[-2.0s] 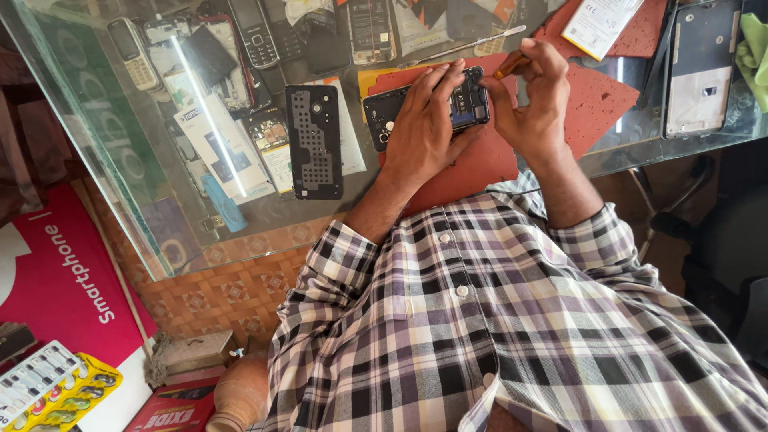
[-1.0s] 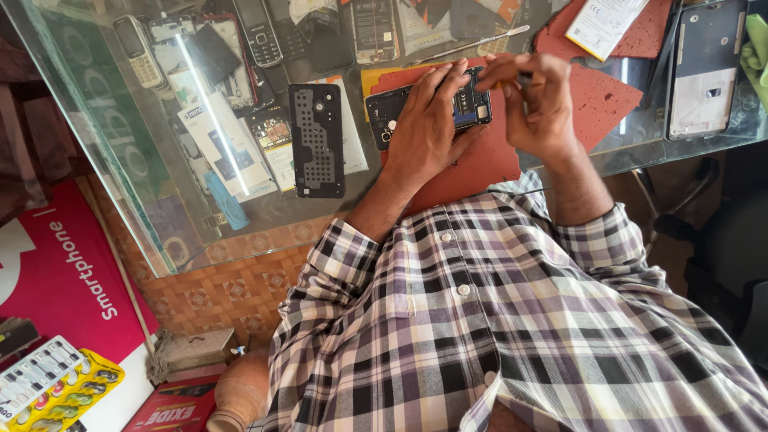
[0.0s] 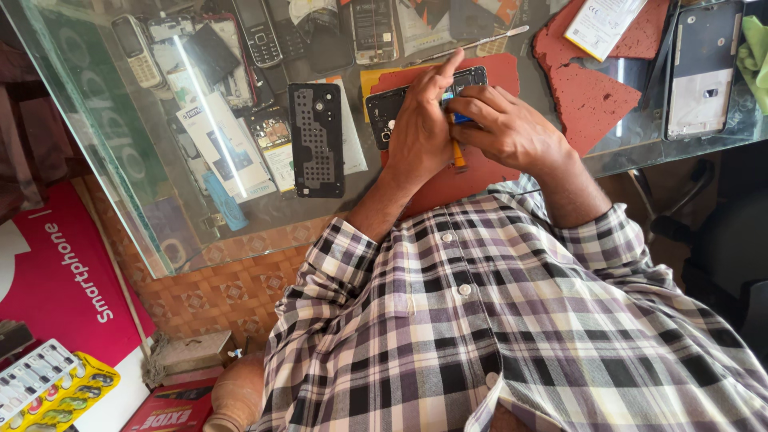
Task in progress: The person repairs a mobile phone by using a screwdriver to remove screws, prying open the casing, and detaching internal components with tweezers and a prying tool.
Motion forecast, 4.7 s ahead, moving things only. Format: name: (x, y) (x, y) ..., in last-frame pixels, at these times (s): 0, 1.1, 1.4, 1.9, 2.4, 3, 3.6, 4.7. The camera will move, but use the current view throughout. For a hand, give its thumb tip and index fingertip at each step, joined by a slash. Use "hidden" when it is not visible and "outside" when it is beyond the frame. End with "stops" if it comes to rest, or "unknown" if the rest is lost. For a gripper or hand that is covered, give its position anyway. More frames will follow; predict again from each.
orange precision screwdriver: (456, 144) (497, 78) (496, 78) (504, 66) (510, 61) (509, 63) (521, 51) (490, 64)
left hand: (467, 111)/(449, 80) (491, 131)/(458, 72) (489, 131)/(456, 72) (488, 130)/(465, 81) (488, 132)/(469, 93) (488, 131)/(469, 94) (487, 129)/(468, 91) (318, 126)/(313, 115)
right hand: (468, 146)/(457, 132) (502, 86)/(509, 78) (503, 87)/(510, 75) (498, 77)/(519, 53) (496, 67)/(527, 33) (491, 69)/(522, 41) (508, 66)/(555, 25) (481, 66)/(502, 48)

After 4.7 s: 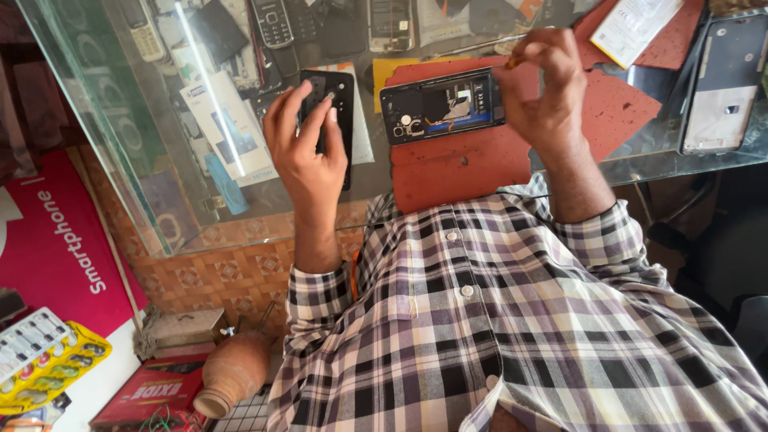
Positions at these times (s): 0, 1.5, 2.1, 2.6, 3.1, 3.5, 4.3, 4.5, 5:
orange precision screwdriver: (515, 61) (472, 108) (554, 38) (534, 47) (516, 53) (513, 50) (514, 49) (518, 53) (529, 44)
left hand: (331, 114)/(328, 102) (480, 130)/(470, 88) (493, 136)/(476, 82) (488, 132)/(478, 85) stops
right hand: (504, 63)/(530, 45) (505, 89)/(493, 56) (536, 57)/(594, 22) (517, 64)/(569, 32) (513, 63)/(524, 52) (490, 64)/(537, 31) (504, 67)/(534, 33) (511, 57)/(534, 27) (504, 50)/(550, 11)

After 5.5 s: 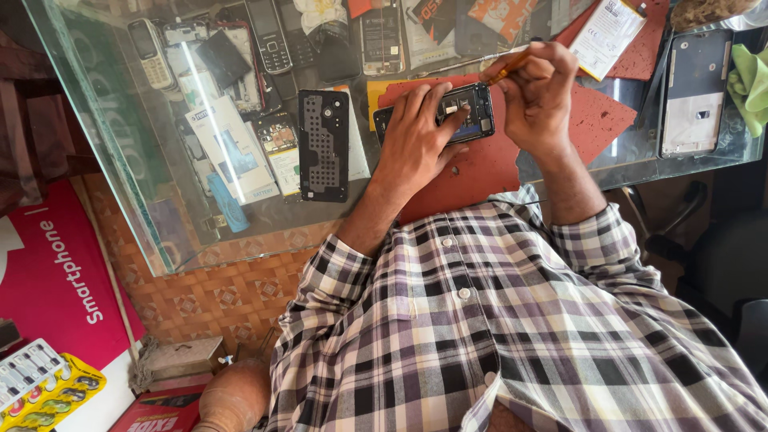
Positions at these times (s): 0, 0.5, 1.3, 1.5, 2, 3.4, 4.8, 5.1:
opened black smartphone: (434, 120) (444, 134) (443, 136) (443, 136) (394, 149) (411, 101) (443, 105) (449, 110)
orange precision screwdriver: (510, 67) (557, 66) (489, 132) (502, 124) (532, 105) (535, 83) stops
left hand: (464, 153)/(463, 109) (444, 132)/(437, 132) (457, 165)/(437, 90) (455, 166)/(433, 89) (390, 134)/(416, 116) (413, 80)/(403, 75) (466, 137)/(410, 57) (475, 143)/(416, 62)
right hand: (503, 76)/(534, 44) (559, 93)/(564, 52) (491, 146)/(472, 127) (476, 144)/(462, 138) (536, 117)/(533, 99) (460, 164)/(446, 135) (474, 113)/(470, 73) (487, 106)/(482, 70)

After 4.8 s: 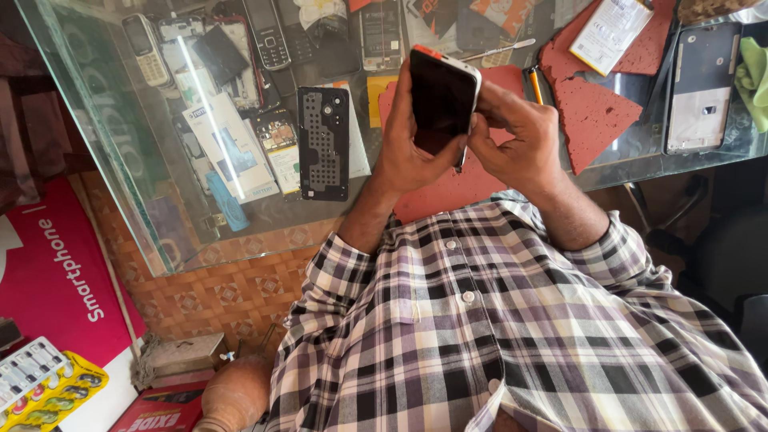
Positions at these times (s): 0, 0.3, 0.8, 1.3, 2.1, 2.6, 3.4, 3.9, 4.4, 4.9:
opened black smartphone: (443, 106) (449, 111) (455, 119) (438, 131) (428, 142) (431, 120) (431, 119) (424, 113) (444, 119) (447, 136)
left hand: (465, 138)/(408, 57) (475, 144)/(415, 63) (475, 151)/(422, 74) (436, 168)/(458, 79) (405, 157)/(464, 96) (426, 144)/(370, 103) (449, 126)/(385, 59) (467, 148)/(387, 79) (459, 163)/(408, 80) (450, 144)/(437, 81)
right hand: (474, 114)/(470, 74) (487, 107)/(482, 71) (504, 110)/(500, 99) (506, 125)/(491, 94) (495, 141)/(475, 124) (495, 152)/(483, 134) (469, 145)/(456, 124) (463, 134)/(455, 122) (479, 102)/(476, 71) (472, 85)/(470, 64)

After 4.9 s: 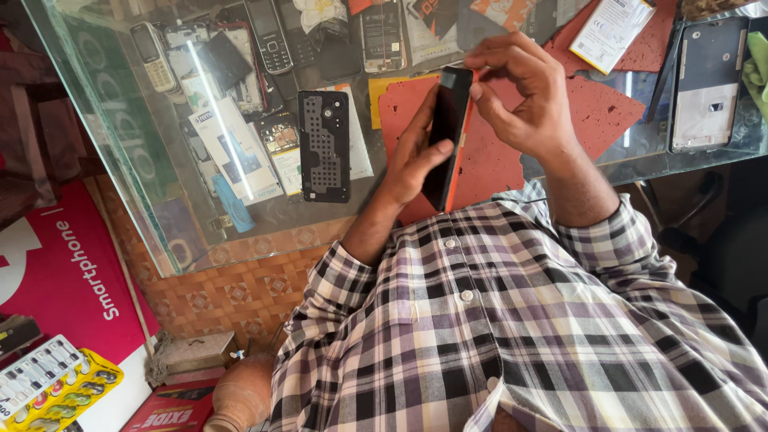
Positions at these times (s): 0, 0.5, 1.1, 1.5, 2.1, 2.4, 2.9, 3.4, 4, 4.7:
opened black smartphone: (449, 137) (443, 138) (435, 136) (438, 136) (443, 132) (435, 130) (436, 128) (448, 124) stops
phone midframe housing: hidden hidden hidden hidden hidden hidden hidden (429, 129) (409, 147) (416, 151)
left hand: (451, 145)/(439, 82) (433, 139)/(458, 98) (422, 127)/(460, 110) (429, 131)/(461, 99) (415, 122)/(456, 121) (397, 105)/(439, 87) (429, 112)/(398, 78) (450, 142)/(389, 65) (417, 134)/(404, 69) (420, 135)/(410, 73)
right hand: (473, 86)/(471, 65) (448, 94)/(456, 67) (453, 99)/(461, 64) (464, 94)/(459, 80) (450, 82)/(458, 45) (475, 110)/(492, 83) (464, 138)/(477, 127) (449, 152)/(458, 126) (460, 119)/(465, 108) (458, 113)/(461, 103)

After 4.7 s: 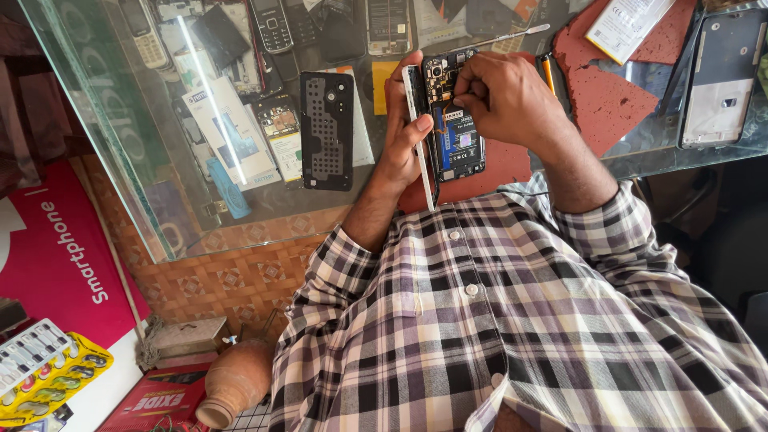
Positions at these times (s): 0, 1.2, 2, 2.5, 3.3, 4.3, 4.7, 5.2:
opened black smartphone: (454, 116) (469, 84) (475, 82) (471, 88) (467, 89) (480, 94) (482, 85) (483, 82)
phone midframe housing: (420, 138) (429, 143) (421, 127) (404, 118) (418, 124) (413, 119) stops
left hand: (425, 121)/(416, 56) (389, 94)/(395, 63) (433, 122)/(412, 78) (418, 104)/(364, 46) (413, 86)/(414, 77) (456, 114)/(459, 106) (452, 114)/(448, 105) (452, 109)/(414, 82)
right hand: (464, 100)/(467, 89) (497, 84)/(496, 66) (498, 86)/(504, 69) (493, 89)/(495, 75) (491, 89)/(490, 76) (506, 87)/(491, 77) (511, 84)/(510, 65) (512, 93)/(517, 66)

